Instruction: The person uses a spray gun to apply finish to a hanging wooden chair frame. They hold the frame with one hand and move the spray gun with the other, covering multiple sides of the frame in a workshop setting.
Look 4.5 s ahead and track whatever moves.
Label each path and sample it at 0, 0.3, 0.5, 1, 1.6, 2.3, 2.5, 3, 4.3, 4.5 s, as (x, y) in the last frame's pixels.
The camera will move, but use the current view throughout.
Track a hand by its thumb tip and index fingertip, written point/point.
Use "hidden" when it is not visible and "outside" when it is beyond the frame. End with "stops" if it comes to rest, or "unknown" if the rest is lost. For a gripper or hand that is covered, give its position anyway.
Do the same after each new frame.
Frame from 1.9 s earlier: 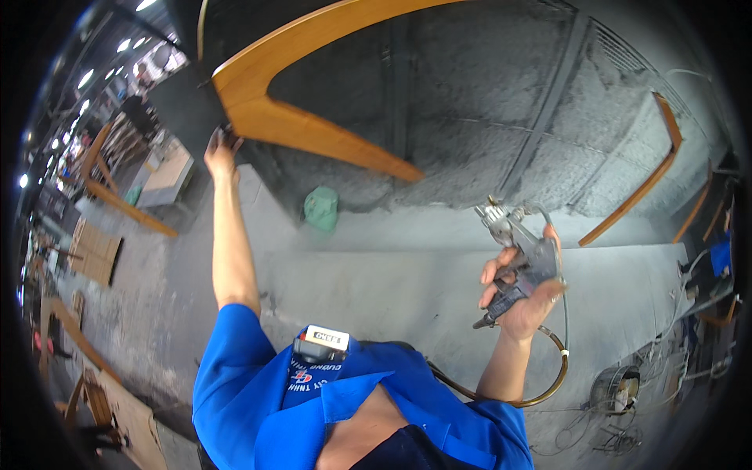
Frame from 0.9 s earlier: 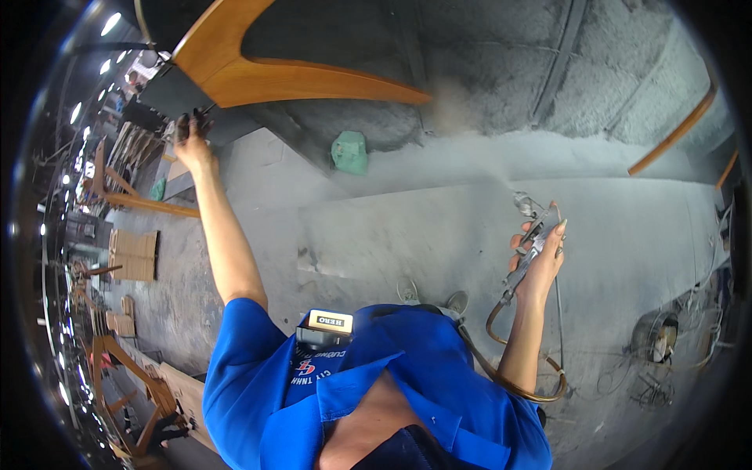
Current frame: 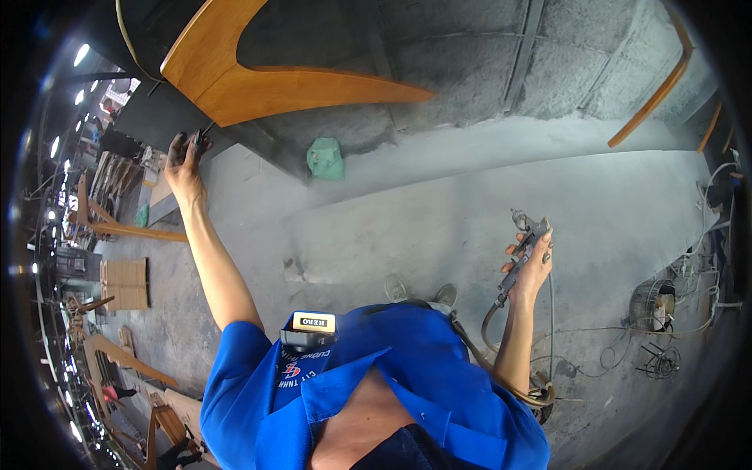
metal spray gun: (528, 241) (533, 220) (637, 173) hidden hidden hidden hidden hidden (546, 250) (628, 268)
V-shaped wooden chair frame: (209, 80) (246, 67) (272, 60) (243, 63) outside outside (399, 2) (416, 3) (476, 56) (474, 22)
left hand: (192, 142)/(186, 133) (238, 139)/(237, 132) (335, 130)/(329, 116) (227, 104)/(243, 105) (420, 58)/(428, 49) (398, 66)/(401, 51) (419, 66)/(424, 50) (436, 65)/(443, 50) (574, 51)/outside (531, 1)/outside
right hand: (548, 232)/(540, 219) (567, 226)/(547, 183) (709, 236)/(637, 109) unknown

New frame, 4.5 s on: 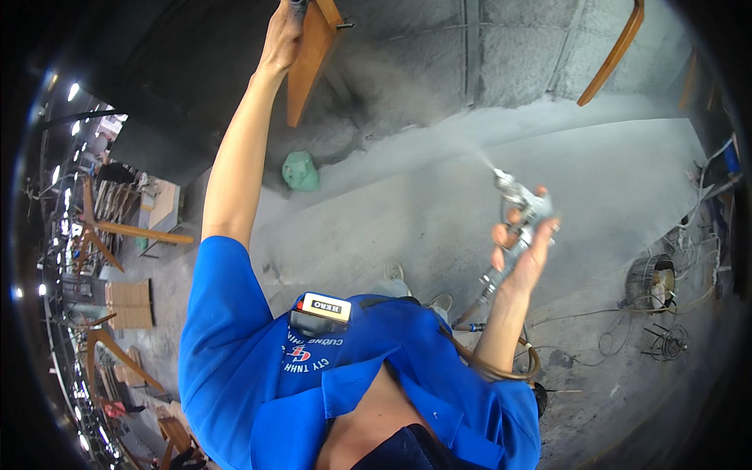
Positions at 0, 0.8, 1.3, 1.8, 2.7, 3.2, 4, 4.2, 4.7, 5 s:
metal spray gun: (525, 211) (507, 147) (555, 49) (570, 40) outside (569, 69) (545, 84) (641, 113) (509, 204) (579, 89)
V-shaped wooden chair frame: (317, 29) outside outside outside outside stops
left hand: (308, 1)/outside (370, 12)/outside (365, 48)/(364, 34) (358, 110)/(354, 95) (374, 237)/(364, 238) (349, 271)/(343, 271) (358, 300)/(359, 302) (367, 284)/(368, 286) (440, 260)/(434, 253) (382, 274)/(381, 276)
right hand: (558, 224)/(540, 192) (529, 149)/(501, 146) (582, 48)/(546, 42) (598, 33)/(556, 31) outside (608, 64)/(565, 48) (550, 107)/(569, 60) (634, 134)/(648, 91) (509, 220)/(499, 187) (589, 97)/(574, 75)

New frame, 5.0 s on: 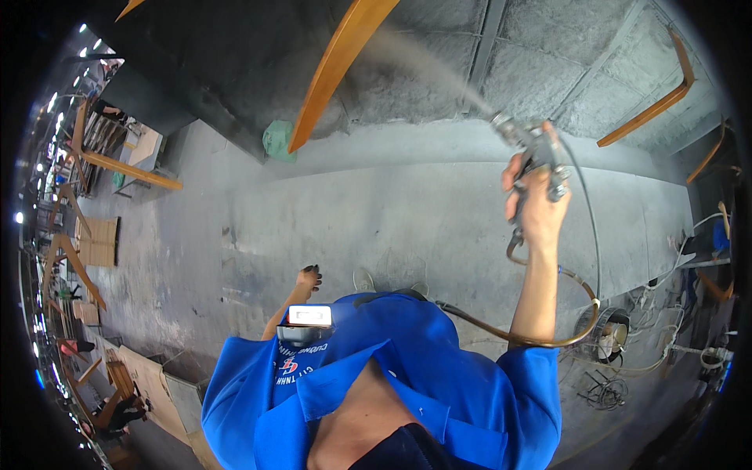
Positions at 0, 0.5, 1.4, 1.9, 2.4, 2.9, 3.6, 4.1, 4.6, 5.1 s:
metal spray gun: (535, 150) (535, 183) (638, 136) (643, 166) (637, 175) (644, 154) (362, 218) (328, 216) (246, 199) (224, 219)
V-shaped wooden chair frame: (362, 18) (362, 18) outside outside outside outside stops
left hand: (318, 266)/(318, 267) (320, 217)/(326, 224) (316, 142)/(323, 151) (297, 145)/(305, 151) (304, 164)/(315, 172) (364, 229)/(362, 234) (298, 323)/(304, 324) (317, 356)/(326, 357) (267, 344)/(276, 344) (244, 336)/(253, 339)
right hand: (539, 165)/(540, 129) (529, 199)/(536, 158) (638, 146)/(645, 123) (657, 173)/(650, 152) (654, 181)/(646, 166) (666, 172)/(658, 139) (351, 193)/(354, 203) (320, 193)/(321, 217) (235, 184)/(245, 202) (216, 205)/(226, 220)

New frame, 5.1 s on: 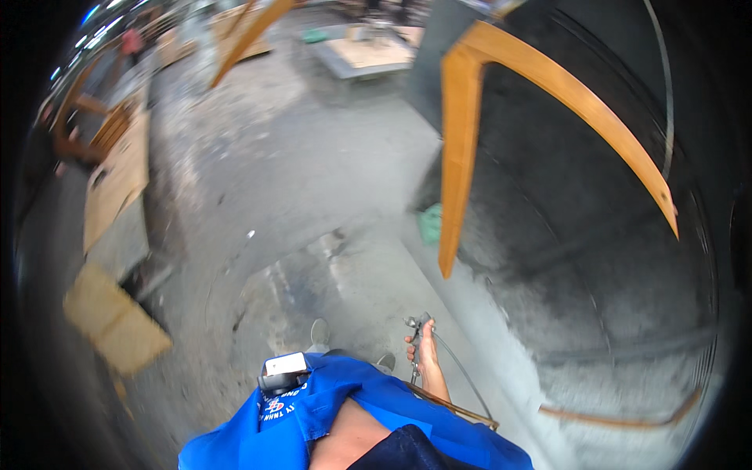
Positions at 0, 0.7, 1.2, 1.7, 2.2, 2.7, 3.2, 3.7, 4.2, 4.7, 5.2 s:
metal spray gun: (418, 333) (539, 393) (543, 365) (555, 330) (502, 413) (554, 371) (534, 275) outside (547, 372) (554, 464) (507, 370)
V-shaped wooden chair frame: (470, 49) (470, 49) (470, 49) (470, 49) (470, 49) (470, 49) (470, 49) (524, 108) (531, 118) (537, 126) (552, 152)
left hand: (272, 363)/(275, 371) (372, 245)/(375, 243) (329, 328)/(324, 319) (288, 354)/(279, 349) (340, 334)/(334, 328) (348, 312)/(349, 312) (415, 153)/(418, 161) (485, 98)/(490, 101) (480, 103)/(485, 109) (481, 107)/(485, 107) (494, 131)/(495, 130)
right hand: (431, 320)/(413, 327) (542, 412)/(525, 392) (550, 383)/(550, 356) (572, 339)/(540, 340) (521, 415)/(495, 417) (557, 404)/(520, 362) (501, 305)/(542, 266) outside (529, 415)/(537, 355) outside/(548, 443) (504, 398)/(478, 359)

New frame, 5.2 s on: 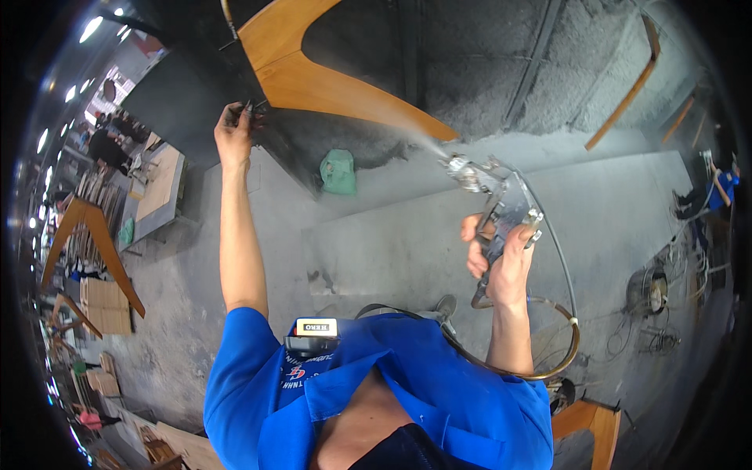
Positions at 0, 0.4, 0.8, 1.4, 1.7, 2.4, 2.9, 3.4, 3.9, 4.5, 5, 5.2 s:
metal spray gun: (502, 209) (549, 269) (483, 278) (543, 265) (584, 240) hidden hidden hidden (703, 196) (593, 234) (587, 236) (649, 267)
V-shaped wooden chair frame: (276, 61) (308, 62) (321, 56) (323, 48) (380, 40) (431, 48) (413, 56) (452, 50) (473, 44) (546, 84) (545, 73) (553, 63)
left hand: (247, 107)/(248, 105) (258, 104)/(259, 100) (280, 94)/(279, 93) (252, 106)/(251, 102) (309, 107)/(311, 104) (420, 116)/(425, 109) (445, 120)/(446, 110) (480, 113)/(482, 97) (501, 103)/(503, 88) (507, 58)/(482, 26) (566, 32)/outside (583, 47)/(564, 13)
right hand: (531, 231)/(475, 231) (570, 271)/(538, 274) (532, 319)/(446, 286) (560, 266)/(532, 273) (611, 265)/(557, 240) unknown

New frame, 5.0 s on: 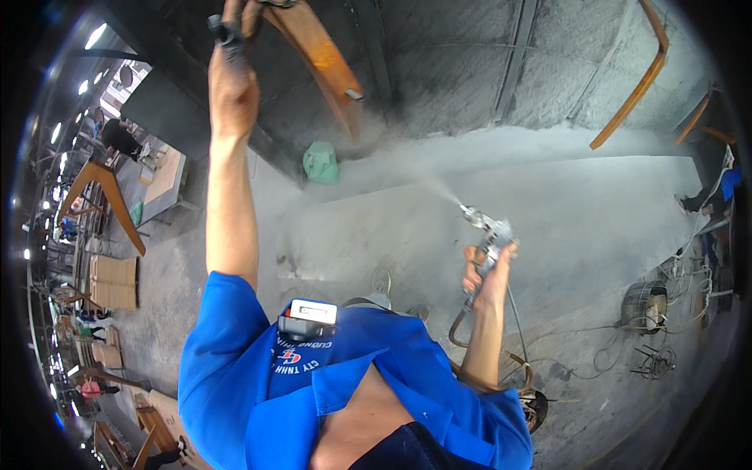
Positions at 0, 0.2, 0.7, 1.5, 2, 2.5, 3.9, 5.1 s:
metal spray gun: (492, 239) (570, 291) (576, 282) (560, 191) (570, 235) (574, 274) (470, 234) (627, 247)
V-shaped wooden chair frame: (320, 53) (380, 31) outside outside outside outside (452, 50) outside
left hand: (235, 28)/outside (340, 2)/outside outside unknown
right hand: (519, 246)/(481, 256) (588, 319)/(537, 303) (579, 330)/(549, 274) (597, 221)/(538, 206) (602, 283)/(535, 245) (592, 323)/(544, 264) (459, 251)/(473, 217) (630, 281)/(598, 244)

